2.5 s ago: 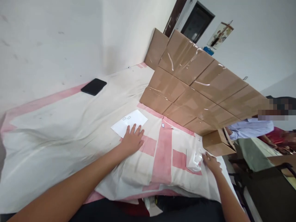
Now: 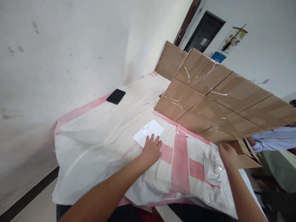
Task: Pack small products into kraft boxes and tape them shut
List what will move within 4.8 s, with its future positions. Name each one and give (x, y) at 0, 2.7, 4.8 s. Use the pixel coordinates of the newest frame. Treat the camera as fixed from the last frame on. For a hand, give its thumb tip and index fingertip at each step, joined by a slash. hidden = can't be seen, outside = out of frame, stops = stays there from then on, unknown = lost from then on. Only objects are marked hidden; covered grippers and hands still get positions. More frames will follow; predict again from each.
left hand: (161, 152)/(161, 141) (152, 83)/(152, 83) unknown
right hand: (219, 144)/(218, 145) (146, 110)/(147, 111) (229, 194)/(222, 193)

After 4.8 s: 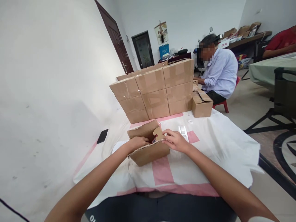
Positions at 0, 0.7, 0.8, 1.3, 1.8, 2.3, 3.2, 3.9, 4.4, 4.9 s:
small kraft box with worn flaps: (149, 146) (150, 148) (151, 147) (150, 139) (144, 135) stops
right hand: (163, 141)/(165, 143) (164, 134)/(169, 133) (165, 133)/(169, 132) (184, 116)/(185, 124) (188, 114)/(185, 124) (181, 118)/(183, 126) (180, 132)/(183, 130) (180, 132)/(184, 134) (181, 134)/(191, 139) (183, 133)/(190, 139)

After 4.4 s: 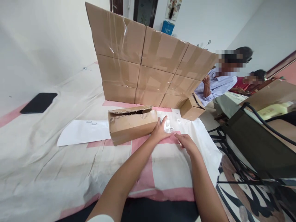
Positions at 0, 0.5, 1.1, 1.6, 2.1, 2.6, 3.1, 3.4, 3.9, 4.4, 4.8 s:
left hand: (172, 134)/(166, 116) (171, 134)/(166, 116) (170, 135)/(164, 116) (173, 130)/(163, 117) (172, 132)/(164, 117) (172, 133)/(163, 117) (171, 134)/(163, 117) (171, 134)/(164, 118) (171, 136)/(162, 117) (172, 135)/(165, 121) (172, 129)/(175, 134)
right hand: (173, 133)/(182, 141) (175, 132)/(181, 141) (170, 133)/(175, 140) (170, 133)/(175, 141) (170, 134)/(175, 140) (169, 134)/(174, 140) (169, 134)/(173, 141) (169, 133)/(174, 141) (171, 138)/(176, 144) (176, 139)/(182, 148) (176, 138)/(180, 146)

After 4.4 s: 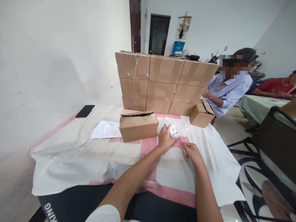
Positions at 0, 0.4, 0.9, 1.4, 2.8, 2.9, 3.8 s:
left hand: (177, 138)/(171, 126) (174, 131)/(179, 137) (178, 135)/(179, 134) (177, 135)/(176, 139) (178, 141)/(183, 140) (179, 142)/(183, 141) (175, 137)/(176, 141)
right hand: (181, 142)/(186, 151) (178, 139)/(183, 148) (176, 139)/(179, 146) (173, 140)/(176, 147) (173, 141)/(179, 151) (174, 141)/(179, 151) (176, 139)/(178, 143)

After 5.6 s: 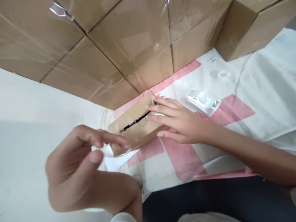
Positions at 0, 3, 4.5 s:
small kraft box with worn flaps: (135, 125) (142, 129) (142, 129)
strip of clear tape: hidden (139, 142) (149, 116)
right hand: (159, 134)/(147, 118) (156, 159)/(153, 148) (172, 122)/(169, 116)

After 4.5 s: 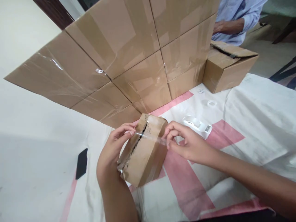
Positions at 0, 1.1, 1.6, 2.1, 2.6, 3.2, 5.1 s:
small kraft box with worn flaps: (143, 150) (144, 150) (149, 147) (152, 149) (153, 150) (143, 152) (151, 140)
strip of clear tape: (151, 138) (149, 135) (152, 128) hidden hidden (154, 139) hidden
left hand: (136, 130)/(137, 133) (134, 129)/(134, 134) (134, 130)/(134, 127) (134, 133)/(141, 132) (135, 147)/(143, 133) (144, 149)/(146, 130) (132, 130)/(130, 136)
right hand: (170, 143)/(167, 138) (163, 146)/(171, 143) (165, 140)/(167, 123) (168, 139)/(172, 122) (170, 137)/(174, 121) (164, 143)/(167, 130) (167, 152)/(165, 128)

